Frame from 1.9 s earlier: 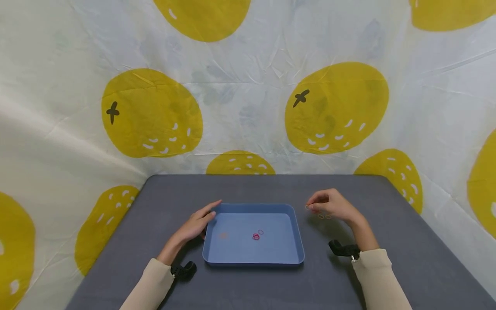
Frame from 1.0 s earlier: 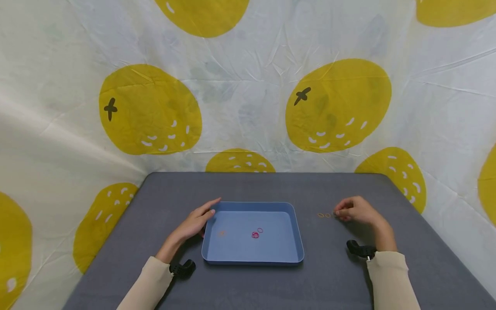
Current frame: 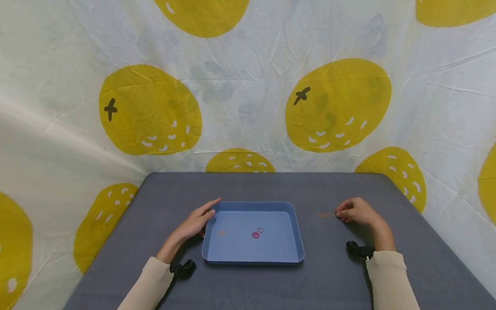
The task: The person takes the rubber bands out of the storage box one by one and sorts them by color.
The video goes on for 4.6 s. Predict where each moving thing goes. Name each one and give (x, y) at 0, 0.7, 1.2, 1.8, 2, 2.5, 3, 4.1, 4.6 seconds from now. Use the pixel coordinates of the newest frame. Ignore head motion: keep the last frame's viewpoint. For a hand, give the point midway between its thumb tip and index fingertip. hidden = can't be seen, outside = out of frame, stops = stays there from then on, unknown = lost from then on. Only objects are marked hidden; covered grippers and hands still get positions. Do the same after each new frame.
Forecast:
right hand: (343, 216) (343, 216) (343, 215) (340, 207) (338, 203) (332, 199) (320, 198) (290, 205) (271, 206)

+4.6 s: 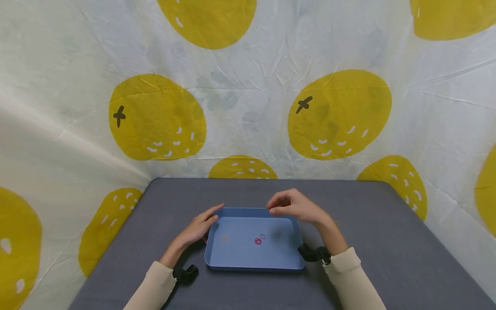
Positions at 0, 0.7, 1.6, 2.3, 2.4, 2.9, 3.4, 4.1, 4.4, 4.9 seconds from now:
right hand: (273, 212) (256, 215) (231, 223) (228, 225) (227, 225) (231, 233) (232, 238) (232, 239) (231, 238) (231, 233)

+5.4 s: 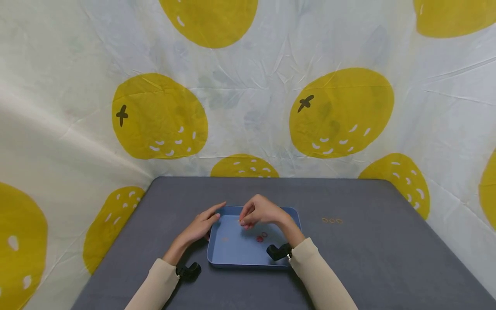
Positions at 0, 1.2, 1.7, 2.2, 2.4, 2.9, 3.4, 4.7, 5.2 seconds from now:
orange rubber band: (239, 224) (301, 214) (326, 215) (342, 220) (344, 221) stops
right hand: (245, 225) (309, 216) (335, 216) (351, 220) (353, 223) (353, 224) (354, 223) (337, 210) (330, 206)

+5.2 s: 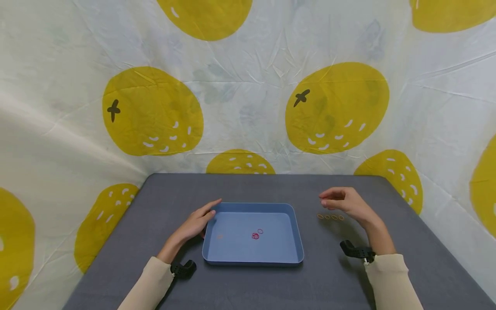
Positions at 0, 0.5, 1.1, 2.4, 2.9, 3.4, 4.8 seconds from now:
right hand: (326, 201) (314, 200) (292, 198) (239, 213) (228, 217) (226, 218) (227, 237)

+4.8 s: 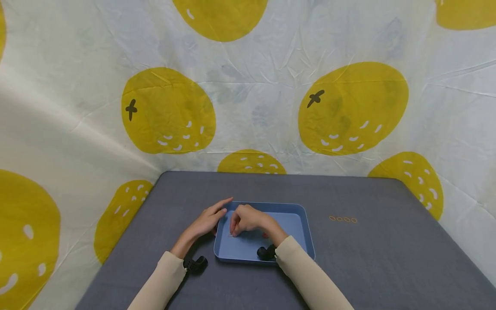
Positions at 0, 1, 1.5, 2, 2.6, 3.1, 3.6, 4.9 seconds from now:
orange rubber band: (232, 235) (241, 225) (265, 217) (306, 210) (334, 206) (353, 207) (361, 212) (364, 220)
right hand: (237, 236) (245, 225) (271, 219) (314, 212) (342, 207) (362, 209) (370, 214) (372, 223)

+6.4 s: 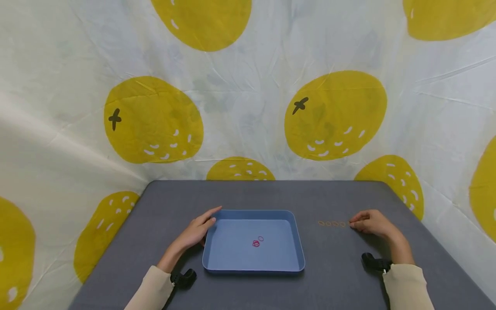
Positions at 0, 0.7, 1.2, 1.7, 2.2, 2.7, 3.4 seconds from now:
right hand: (358, 225) (357, 221) (339, 209) (328, 208) (314, 207) (301, 205) (276, 211)

